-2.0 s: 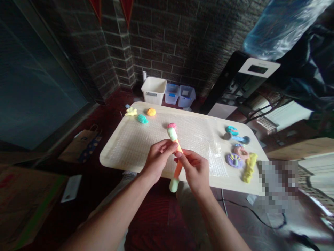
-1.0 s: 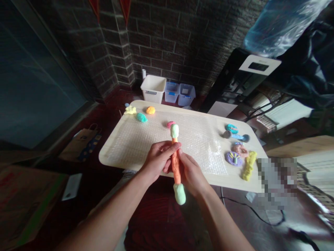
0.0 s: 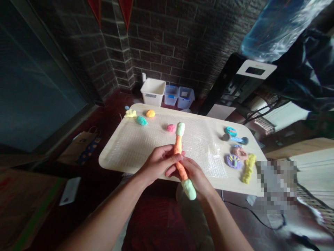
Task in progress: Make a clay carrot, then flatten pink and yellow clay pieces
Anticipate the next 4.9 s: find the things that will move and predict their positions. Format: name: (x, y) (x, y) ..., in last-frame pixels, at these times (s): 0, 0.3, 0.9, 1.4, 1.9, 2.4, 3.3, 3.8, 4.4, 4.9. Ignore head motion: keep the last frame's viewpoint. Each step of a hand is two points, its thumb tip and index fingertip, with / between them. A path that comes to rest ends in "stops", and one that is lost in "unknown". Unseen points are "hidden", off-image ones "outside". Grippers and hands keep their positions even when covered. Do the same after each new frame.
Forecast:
orange clay roll with pale green ends: (178, 159) (175, 157) (158, 148) (154, 154) (155, 154) (155, 152) (160, 154) (164, 157) (167, 149) (177, 150)
left hand: (184, 155)/(184, 155) (181, 153)/(179, 153) (157, 134)/(156, 138) (161, 139)/(149, 149) (160, 137)/(148, 150) (160, 137)/(150, 148) (168, 141)/(158, 153) (173, 144)/(161, 155) (161, 138)/(161, 144) (173, 141)/(174, 141)
right hand: (178, 155)/(169, 166) (184, 151)/(170, 164) (190, 146)/(178, 156) (190, 147)/(178, 156) (188, 148)/(178, 157) (185, 148)/(177, 157) (166, 168)/(164, 173) (172, 167)/(170, 175) (179, 156)/(179, 149) (189, 149)/(187, 146)

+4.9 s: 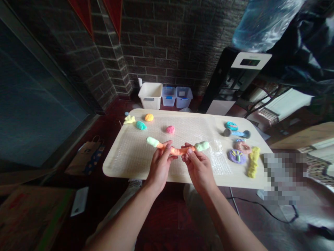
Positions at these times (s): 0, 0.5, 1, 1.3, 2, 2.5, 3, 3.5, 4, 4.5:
orange clay roll with pale green ends: (177, 151) (184, 157) (181, 151) (181, 151) (181, 149) (179, 147) (180, 149) (170, 146) (168, 147) (182, 146)
left hand: (171, 143)/(173, 143) (179, 151)/(181, 155) (179, 152)/(182, 158) (178, 152)/(180, 159) (179, 151)/(180, 149) (180, 151)/(178, 149) (182, 152)/(179, 150) (172, 144)/(173, 151) (171, 143)/(170, 152) (186, 152)/(181, 148)
right hand: (188, 149)/(186, 146) (191, 147)/(186, 145) (181, 154)/(177, 158) (183, 152)/(180, 160) (185, 152)/(183, 150) (179, 158)/(178, 147) (176, 161)/(179, 148) (175, 163)/(178, 150) (184, 153)/(182, 149) (181, 158)/(180, 153)

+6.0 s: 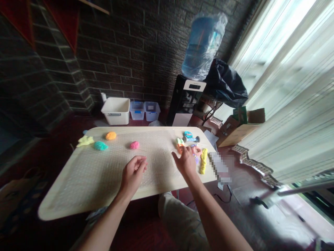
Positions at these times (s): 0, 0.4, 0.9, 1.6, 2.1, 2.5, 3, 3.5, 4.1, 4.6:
pink clay lump: (135, 145) (135, 145) (135, 145) (135, 145) (135, 145) (135, 145) hidden hidden (122, 155) (131, 153)
left hand: (146, 159)/(146, 160) (129, 169)/(126, 179) (120, 167)/(121, 174) (130, 152)/(128, 148) (135, 149)/(131, 137) (135, 149)/(135, 138) (130, 144)/(127, 154) (124, 145)/(119, 160) (124, 153)/(127, 151) (130, 155)/(126, 147)
right hand: (174, 153)/(179, 149) (138, 173)/(137, 173) (124, 158)/(121, 161) (138, 151)/(135, 153) (139, 150)/(134, 152) (137, 150)/(133, 153) (134, 145)/(130, 149) (128, 148)/(124, 154) (128, 149)/(125, 150) (123, 151)/(132, 145)

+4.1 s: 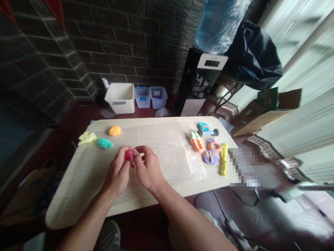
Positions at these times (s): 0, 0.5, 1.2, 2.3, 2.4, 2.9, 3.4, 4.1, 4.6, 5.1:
pink clay lump: (129, 156) (139, 152) (137, 155) (138, 153) (139, 153) (130, 152) (133, 153) (128, 154) (127, 155) (133, 153)
left hand: (131, 156)/(134, 152) (138, 157)/(133, 147) (134, 161)/(138, 149) (136, 160)/(135, 149) (135, 160)/(136, 150) (128, 154)/(136, 151) (129, 154)/(134, 154) (120, 150)/(130, 154) (120, 155)/(127, 154) (128, 152)/(135, 155)
right hand: (135, 152)/(132, 152) (130, 154)/(139, 144) (127, 159)/(133, 152) (131, 157)/(138, 149) (131, 158)/(139, 146) (132, 150)/(131, 153) (131, 156)/(131, 155) (126, 156)/(128, 153) (123, 158)/(123, 158) (136, 152)/(136, 162)

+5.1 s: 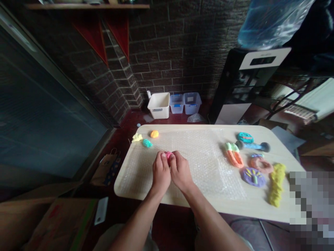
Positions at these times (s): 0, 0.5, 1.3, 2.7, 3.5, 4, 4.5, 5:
pink clay lump: (168, 155) (168, 162) (168, 160) (169, 160) (168, 158) (166, 161) (168, 159) (166, 162)
right hand: (171, 154)/(170, 163) (171, 155)/(170, 167) (165, 161)/(170, 170) (165, 159)/(172, 168) (168, 156)/(171, 154) (168, 156)/(169, 166) (168, 155)/(168, 155) (166, 160)/(165, 155)

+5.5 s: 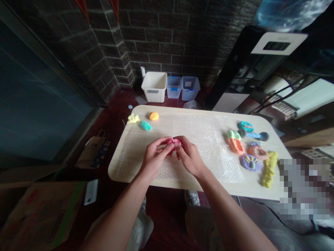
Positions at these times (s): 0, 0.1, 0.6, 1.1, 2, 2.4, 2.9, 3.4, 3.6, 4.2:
left hand: (175, 144)/(173, 139) (174, 143)/(173, 138) (172, 142)/(174, 147) (173, 141)/(173, 139) (176, 144)/(176, 141) (178, 146)/(179, 140) (172, 142)/(174, 145) (172, 143)/(174, 146) (173, 143)/(172, 140) (171, 142)/(173, 144)
right hand: (175, 142)/(172, 143) (174, 144)/(173, 143) (180, 140)/(176, 152) (176, 142)/(177, 135) (173, 147)/(178, 152) (173, 151)/(176, 144) (171, 150)/(172, 151) (175, 144)/(175, 149) (177, 140)/(178, 138) (171, 151)/(173, 137)

